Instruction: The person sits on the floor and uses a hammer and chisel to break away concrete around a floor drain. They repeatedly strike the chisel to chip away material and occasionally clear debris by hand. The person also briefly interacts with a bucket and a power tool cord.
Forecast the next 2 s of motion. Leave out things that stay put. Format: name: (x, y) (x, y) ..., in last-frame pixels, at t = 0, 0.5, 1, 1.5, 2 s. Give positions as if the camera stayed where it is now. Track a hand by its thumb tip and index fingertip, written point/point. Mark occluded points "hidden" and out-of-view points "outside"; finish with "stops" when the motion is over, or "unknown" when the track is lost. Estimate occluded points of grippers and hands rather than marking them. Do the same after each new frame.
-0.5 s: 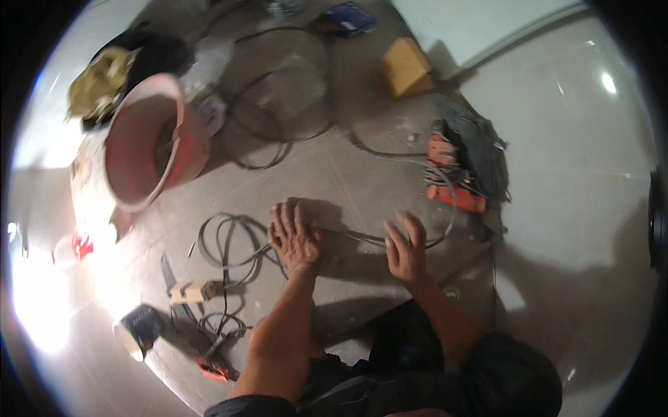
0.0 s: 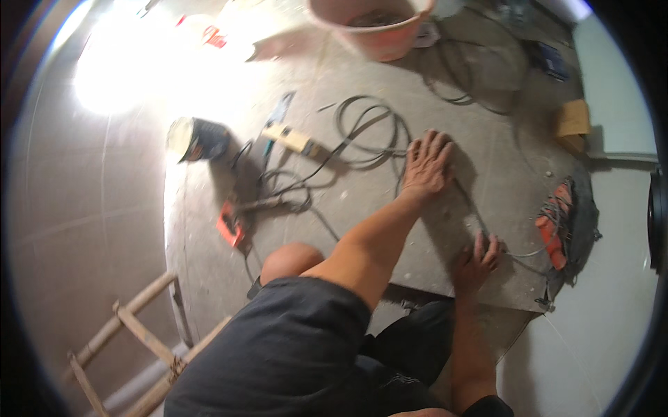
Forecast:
left hand: (452, 171)/(450, 143) (328, 209)/(337, 192) (286, 240)/(288, 222) (287, 241)/(290, 219) (278, 267)/(270, 269)
right hand: (468, 247)/(483, 234) (472, 244)/(486, 230) (469, 247)/(483, 232) (467, 246)/(482, 231) (445, 338)/(447, 344)

